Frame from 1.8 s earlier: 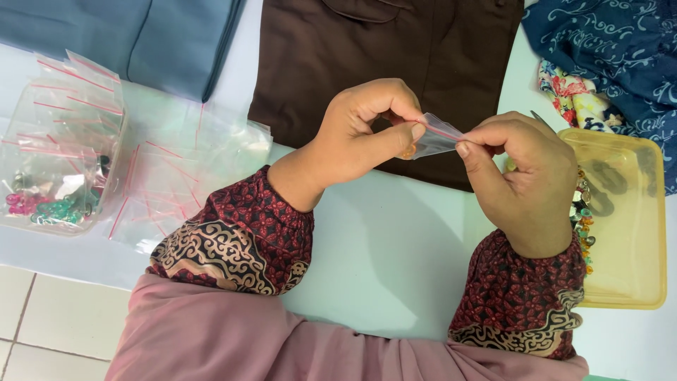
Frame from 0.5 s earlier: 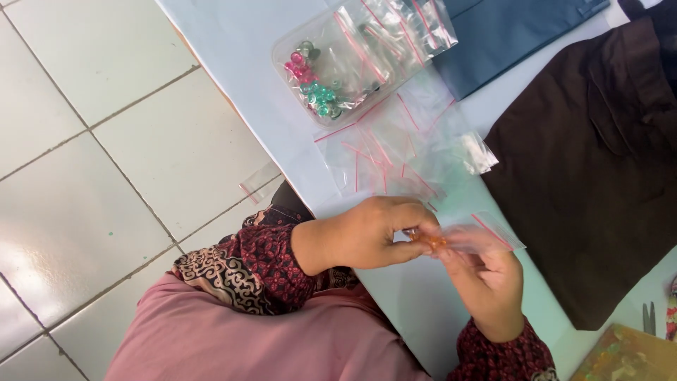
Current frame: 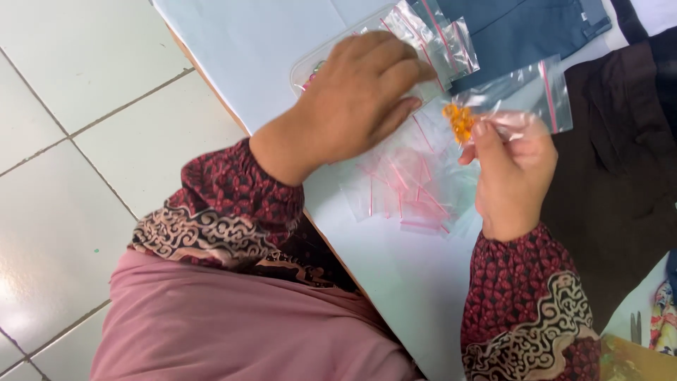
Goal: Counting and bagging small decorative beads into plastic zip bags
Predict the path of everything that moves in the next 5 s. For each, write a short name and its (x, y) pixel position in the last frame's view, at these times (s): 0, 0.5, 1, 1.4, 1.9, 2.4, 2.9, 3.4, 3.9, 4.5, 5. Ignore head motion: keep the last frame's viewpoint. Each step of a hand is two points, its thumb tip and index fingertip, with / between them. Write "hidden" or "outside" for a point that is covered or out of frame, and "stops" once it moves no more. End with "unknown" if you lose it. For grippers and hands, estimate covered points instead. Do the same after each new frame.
small zip bag of orange beads: (508, 104) (429, 43) (415, 35) (409, 54) (409, 54) (409, 54) hidden hidden hidden hidden hidden
left hand: (421, 97)/(432, 75) (410, 99)/(398, 69) (390, 92)/(394, 55) (410, 95)/(407, 52) (462, 333)/(485, 316) outside outside outside outside outside outside
right hand: (480, 124)/(487, 124) (458, 73)/(473, 44) (398, 74)/(392, 66) (416, 153)/(421, 134) (471, 325)/(477, 325) outside outside outside outside outside outside

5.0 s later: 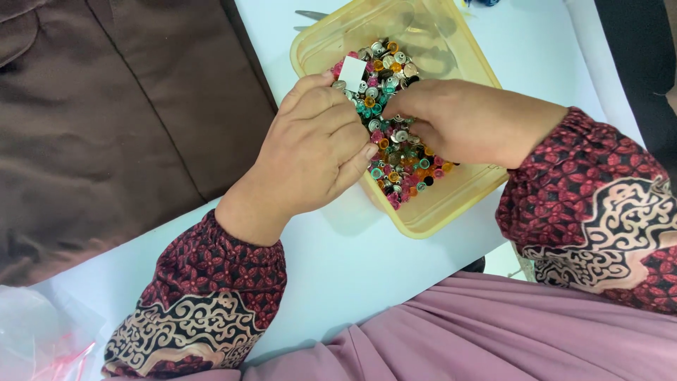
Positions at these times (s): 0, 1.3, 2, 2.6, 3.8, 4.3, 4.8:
small bunch of orange beads: hidden hidden hidden (371, 137) (377, 136) (386, 137) (388, 142)
left hand: (374, 141)/(355, 147) (369, 146)/(350, 148) (381, 141)/(385, 124) (372, 135)/(371, 132) (371, 134)/(380, 132) (383, 126)/(389, 135) (387, 137)/(398, 127)
right hand: (415, 126)/(383, 117) (422, 163)/(424, 156) (388, 135)/(392, 127) (433, 155)/(435, 166) (422, 149)/(427, 161) (398, 138)/(408, 109) (396, 149)/(413, 111)

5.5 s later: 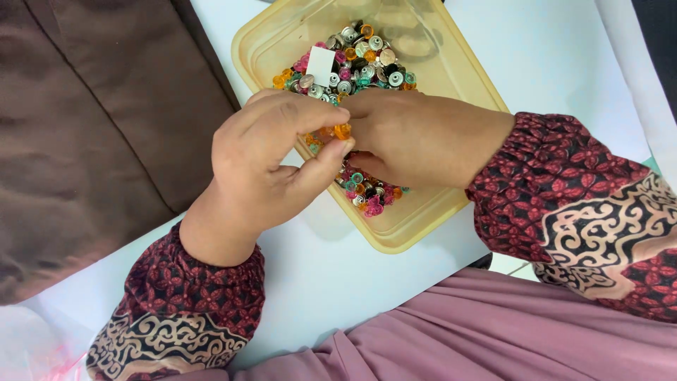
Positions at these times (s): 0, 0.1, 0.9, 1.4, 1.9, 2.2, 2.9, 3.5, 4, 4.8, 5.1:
small bunch of orange beads: (341, 131) (339, 130) (343, 221) (235, 282) (235, 270) stops
left hand: (344, 133)/(340, 120) (347, 131)/(338, 115) (347, 234)/(350, 222) (228, 284)/(220, 279) (226, 291)/(212, 267) (219, 321)/(212, 302) (373, 94)/(387, 86) (373, 108)/(377, 91) (361, 104)/(369, 100) (344, 117)/(356, 123) (348, 115)/(356, 125)
right hand: (350, 158)/(345, 152) (341, 157)/(351, 147) (353, 163)/(367, 154) (230, 289)/(231, 285) (238, 284)/(225, 273) (268, 346)/(250, 335) (397, 151)/(411, 137) (407, 135)/(404, 136) (406, 138)/(419, 156) (413, 142)/(415, 150) (409, 155)/(418, 154)

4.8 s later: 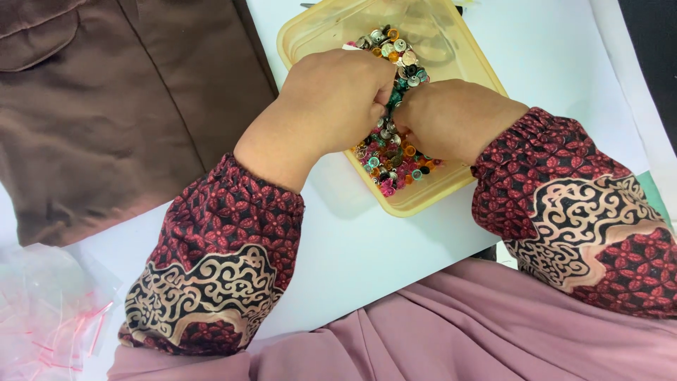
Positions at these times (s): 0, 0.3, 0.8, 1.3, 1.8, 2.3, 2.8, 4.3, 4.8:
small bunch of orange beads: hidden hidden (407, 103) (349, 223) (228, 237) (244, 236) hidden hidden hidden
left hand: (359, 104)/(369, 109) (364, 102)/(369, 110) (384, 94)/(389, 90) (242, 249)/(254, 274) (231, 249)/(221, 248) (240, 249)/(230, 239) (297, 226)/(283, 212) (355, 82)/(376, 77) (355, 82)/(376, 82)
right hand: (417, 133)/(419, 141) (413, 145)/(422, 146) (397, 110)/(413, 111) (317, 220)/(316, 230) (234, 236)/(225, 236) (251, 242)/(222, 230) (363, 181)/(354, 171) (373, 150)/(345, 138) (396, 122)/(377, 120)

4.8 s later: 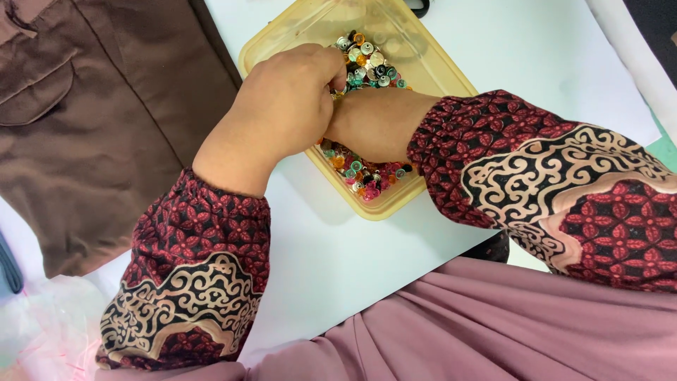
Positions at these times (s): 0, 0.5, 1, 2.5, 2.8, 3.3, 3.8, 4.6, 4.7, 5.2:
empty clear zip bag: hidden hidden hidden hidden hidden hidden hidden (100, 321) (100, 320) (72, 333)
small bunch of orange beads: hidden (347, 58) (264, 111) (221, 249) stops
left hand: (313, 93)/(334, 90) (328, 67)/(336, 56) (258, 135)/(263, 129) (224, 253)/(219, 243) (208, 255)/(202, 245) (191, 281)/(177, 271) outside (127, 365)/(93, 360) (127, 364)/(95, 359) (128, 360)/(98, 357)
right hand: (365, 124)/(348, 124) (352, 62)/(338, 56) (304, 104)/(298, 111) (241, 242)/(208, 241) (245, 236)/(212, 233) (244, 223)/(222, 216) (160, 356)/(154, 357) (95, 313)/(77, 315) (93, 315)/(84, 315) (71, 324)/(79, 323)

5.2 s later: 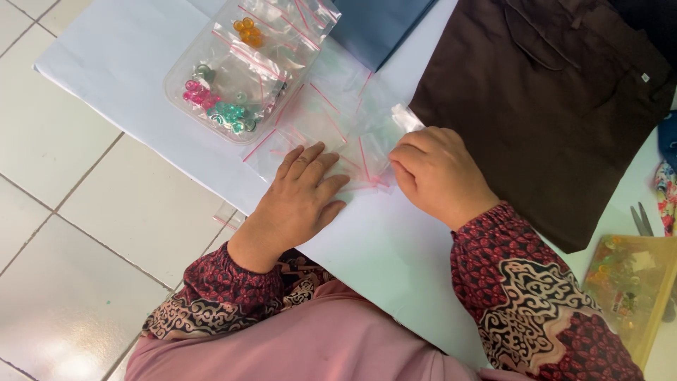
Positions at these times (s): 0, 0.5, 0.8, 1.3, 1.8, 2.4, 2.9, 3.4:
empty clear zip bag: (383, 159) (545, 195) (571, 194) (573, 182) (540, 179) (551, 186) (559, 190) (537, 192)
left hand: (342, 202)/(342, 178) (490, 207)/(496, 180) (541, 194)/(544, 193) (538, 198)/(535, 195) (535, 215)/(530, 214) (539, 219)/(539, 220) (543, 223)/(544, 226) (532, 227)/(587, 216)
right hand: (397, 159)/(400, 165) (562, 209)/(561, 206) (583, 210)/(584, 208) (544, 210)/(553, 198) (546, 213)/(541, 207) (553, 212)/(557, 211) (557, 213)/(561, 207) (541, 216)/(544, 220)

